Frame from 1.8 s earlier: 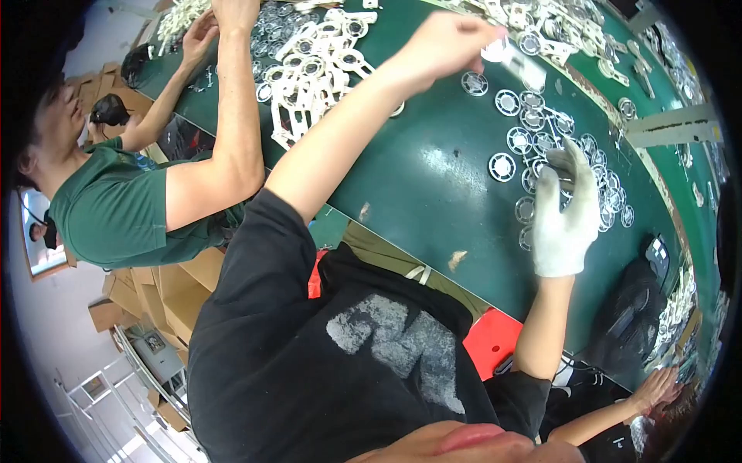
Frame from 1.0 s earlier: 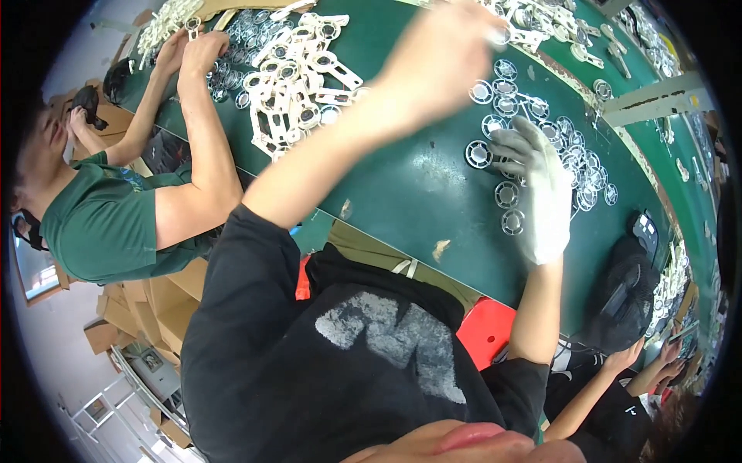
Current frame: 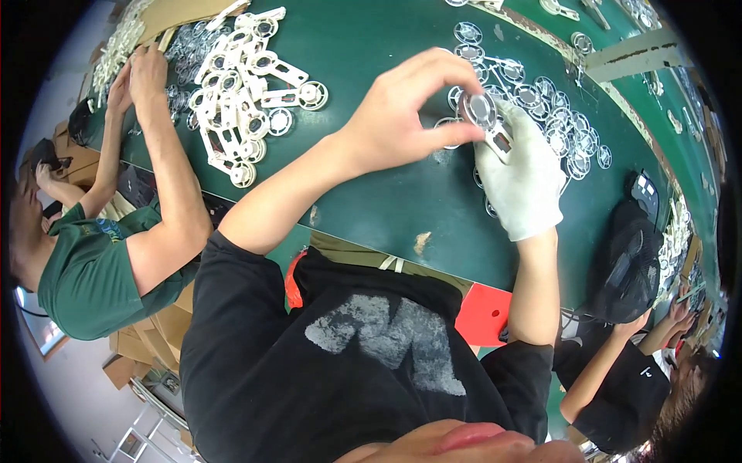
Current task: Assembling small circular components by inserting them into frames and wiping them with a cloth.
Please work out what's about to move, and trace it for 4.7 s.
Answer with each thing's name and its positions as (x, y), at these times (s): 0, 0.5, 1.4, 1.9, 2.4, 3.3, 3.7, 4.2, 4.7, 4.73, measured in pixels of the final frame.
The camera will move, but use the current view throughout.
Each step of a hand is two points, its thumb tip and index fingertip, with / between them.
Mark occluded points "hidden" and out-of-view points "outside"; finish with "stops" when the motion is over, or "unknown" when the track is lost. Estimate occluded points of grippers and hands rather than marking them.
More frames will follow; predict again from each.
white plastic frame: (490, 126) (490, 134) (475, 144) (439, 116) outside hidden hidden hidden hidden hidden
white plastic frame: (296, 97) (296, 97) (296, 97) (296, 97) (296, 97) (508, 110) (505, 116) (492, 135) stops
round chrome ring: (479, 110) (475, 119) (450, 134) (453, 56) outside hidden hidden hidden hidden hidden
round chrome ring: (448, 130) (448, 130) (448, 130) (448, 130) (448, 130) (448, 130) (453, 120) (471, 125) stops
left hand: (467, 124)/(476, 85) (468, 142)/(491, 98) (483, 153)/(498, 137) (455, 138)/(471, 117) outside (468, 130)/(471, 77) (449, 141)/(462, 107) (454, 145)/(476, 130) (459, 140)/(480, 115) (459, 141)/(480, 115)
right hand: (482, 135)/(493, 104) (486, 141)/(499, 103) (455, 157)/(467, 148) (439, 139)/(439, 132) (491, 129)/(498, 98) (491, 117)/(507, 97) (499, 124)/(518, 107) (486, 137)/(496, 119) stops

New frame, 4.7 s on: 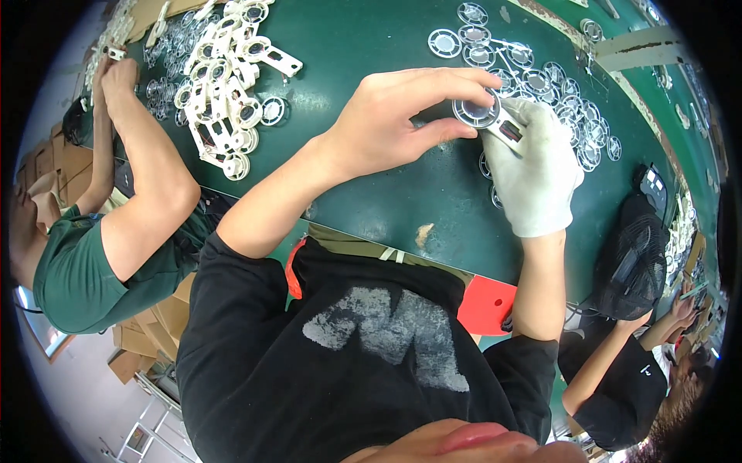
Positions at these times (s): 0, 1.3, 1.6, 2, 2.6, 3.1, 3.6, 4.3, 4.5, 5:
white plastic frame: (496, 120) outside outside outside hidden hidden hidden hidden hidden hidden
white plastic frame: (275, 57) hidden hidden (419, 62) (522, 93) (514, 86) (497, 100) (494, 122) (494, 122) (488, 123)
round chrome ring: (477, 106) outside outside outside hidden hidden hidden hidden hidden hidden
round chrome ring: (444, 43) (444, 43) (444, 43) (444, 43) (444, 43) (442, 43) (418, 70) (477, 105) (474, 104) (483, 135)
left hand: (463, 127)/(486, 100) outside (328, 30)/(342, 5) (413, 67)/(433, 42) (461, 126)/(538, 125) (431, 59)/(458, 35) (420, 88)/(439, 47) (475, 136)/(499, 83) (472, 135)/(491, 83) (475, 156)/(511, 115)
right hand: (487, 124)/(501, 106) (488, 118)/(495, 86) (487, 121)/(489, 95) (495, 112)/(456, 105) (546, 95)/(505, 82) (521, 94)/(501, 114) (510, 109)/(497, 124) (506, 125)/(489, 128) (503, 127)/(488, 129) (465, 144)/(463, 132)

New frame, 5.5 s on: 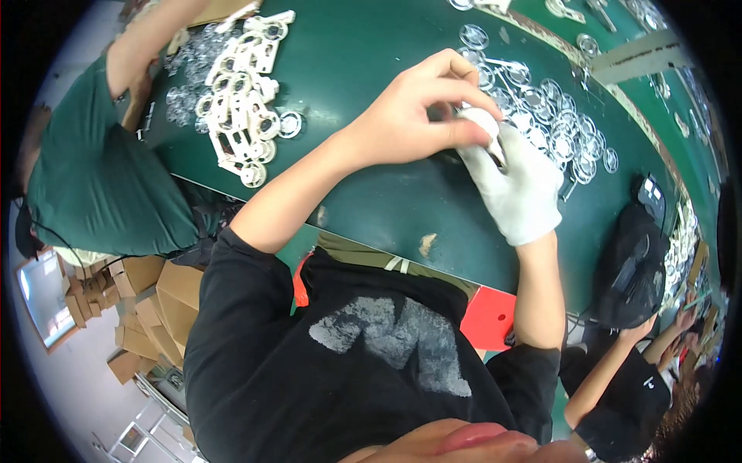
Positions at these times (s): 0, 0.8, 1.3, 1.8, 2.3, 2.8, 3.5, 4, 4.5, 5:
white plastic frame: (485, 131) outside hidden hidden hidden hidden hidden hidden hidden hidden
white plastic frame: hidden (270, 20) (525, 117) (526, 110) (502, 123) (500, 117) (496, 118) (503, 135) (497, 137) (494, 148)
white plastic frame: hidden (233, 22) (357, 29) stops
round chrome ring: (476, 82) outside hidden hidden hidden hidden hidden hidden hidden hidden
round chrome ring: hidden hidden hidden (460, 112) (458, 126) (457, 131) (471, 126) (484, 122) (482, 122) (487, 146)
round chrome ring: hidden hidden hidden hidden (469, 101) (460, 98) (429, 108) stops
left hand: (480, 122)/(488, 110) (292, 16)/(285, 14) (515, 109)/(517, 80) (456, 125)/(467, 109) (455, 140)/(465, 118) (466, 124)/(443, 114) (457, 130)/(446, 124) (472, 144)/(495, 103) (467, 140)/(496, 105) (470, 161)/(509, 111)
right hand: (464, 149)/(482, 130) (487, 143)/(484, 123) (497, 119)/(523, 87) (508, 120)/(524, 102) (492, 132)/(505, 118) (493, 133)/(508, 118) (491, 135)/(506, 117) (493, 134)/(504, 119) (488, 140)/(498, 131) (475, 152)/(473, 156)

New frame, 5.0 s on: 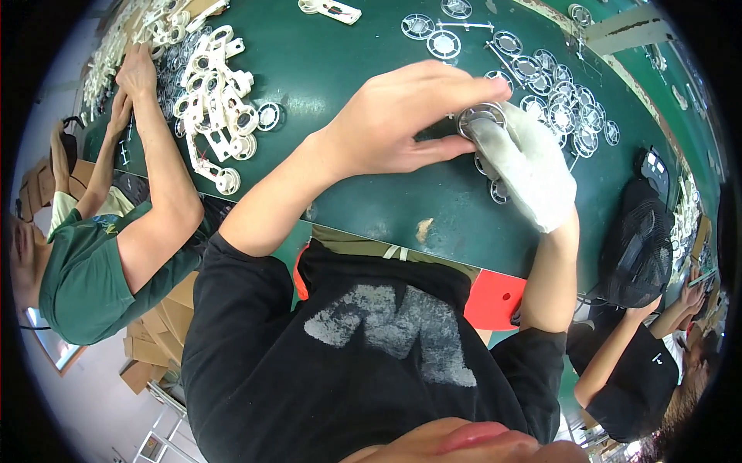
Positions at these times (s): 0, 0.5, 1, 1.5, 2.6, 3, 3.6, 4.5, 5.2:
white plastic frame: (489, 124) (470, 116) (472, 111) outside hidden hidden hidden hidden hidden
white plastic frame: (330, 9) (330, 9) (330, 9) (336, 10) (492, 84) (492, 87) (477, 115) (466, 128) outside
round chrome ring: (481, 122) (451, 117) (446, 101) outside hidden hidden hidden hidden hidden
round chrome ring: (415, 84) (415, 84) (415, 84) (415, 84) (402, 94) (400, 106) (455, 104) (448, 126) outside
left hand: (464, 139)/(504, 83) (476, 135)/(497, 100) (464, 106)/(477, 86) outside (411, 89)/(408, 73) (406, 121)/(404, 83) (450, 133)/(478, 80) (476, 147)/(492, 116) outside
right hand: (469, 128)/(467, 134) (450, 132)/(467, 114) (450, 123)/(470, 107) (464, 115)/(469, 84) (491, 99)/(492, 93) (499, 107)/(488, 107) (479, 131)/(469, 140) (454, 144)/(449, 125) (480, 100)/(479, 76)

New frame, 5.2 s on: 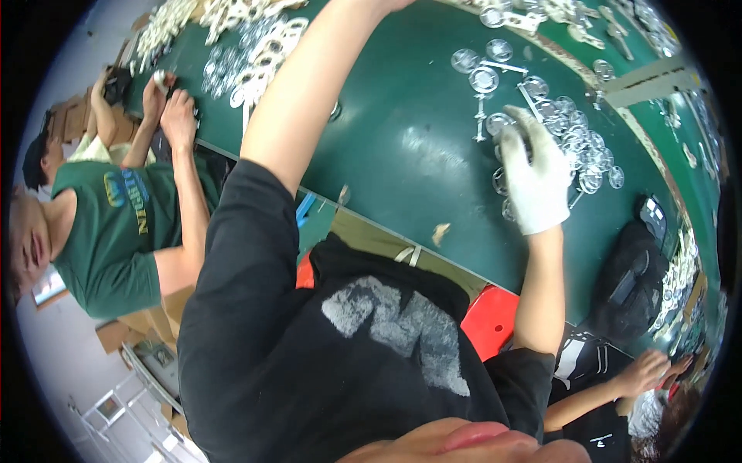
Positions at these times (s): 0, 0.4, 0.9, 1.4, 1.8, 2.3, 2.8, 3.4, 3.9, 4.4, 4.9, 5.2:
white plastic frame: hidden hidden hidden hidden (354, 127) (358, 121) (504, 130) (502, 138) (498, 148) (493, 144) (484, 148) (481, 142)
round chrome ring: (334, 110) (336, 106) (427, 91) (428, 91) (428, 91) (428, 91) (428, 91) (487, 124) (485, 133) (489, 156) (472, 150) (463, 141)
pile of white plastic frames: (264, 67) (264, 67) (264, 67) (289, 83) (323, 77) (345, 62) stops
left hand: outside (335, 114)/(348, 84) (443, 99)/(430, 76) (319, 80)/(298, 57) (374, 49)/(371, 28) (368, 143)/(380, 109) (424, 98)/(452, 77) (494, 155)/(495, 111) (484, 160)/(503, 113) (483, 180)/(515, 124) (487, 166)/(509, 144) (485, 161)/(503, 142)
right hand: (507, 130)/(510, 112) (509, 133)/(509, 115) (510, 132)/(508, 119) (511, 136)/(506, 120) (504, 135)/(499, 123) (501, 142)/(497, 124) (488, 141)/(506, 119) (489, 153)/(506, 135) (489, 155)/(501, 138) (472, 159)/(475, 150) (466, 164)/(479, 151) (468, 157)/(478, 152)

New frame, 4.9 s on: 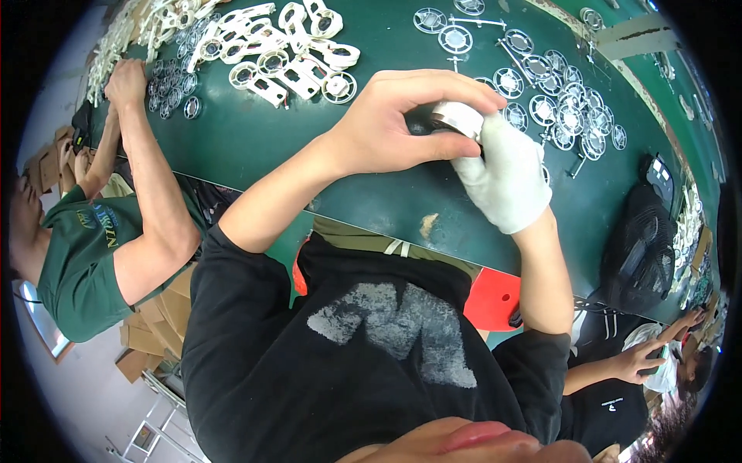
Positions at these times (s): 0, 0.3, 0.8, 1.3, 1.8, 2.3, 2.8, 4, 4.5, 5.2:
white plastic frame: (330, 52) (330, 52) (333, 22) outside (448, 36) (507, 73) (494, 91) (488, 105) (468, 31) outside
round chrome ring: (446, 123) (435, 113) hidden hidden hidden hidden hidden hidden hidden hidden
round chrome ring: (430, 20) (430, 20) (430, 20) (430, 20) (422, 29) (414, 38) (474, 74) (482, 126) (475, 50) outside
left hand: (468, 141)/(491, 112) (464, 135)/(484, 109) outside (329, 5)/outside (409, 40)/(435, 14) (424, 46)/(440, 15) (461, 94)/(481, 49) (473, 118)/(522, 70) outside/(460, 3) outside
right hand: (443, 141)/(456, 122) (443, 132)/(454, 122) (477, 106)/(490, 66) (477, 103)/(479, 74) (479, 95)/(497, 46) (495, 84)/(513, 70) (478, 101)/(496, 74) (463, 128)/(473, 114) (492, 100)/(508, 69) (487, 98)/(487, 74)

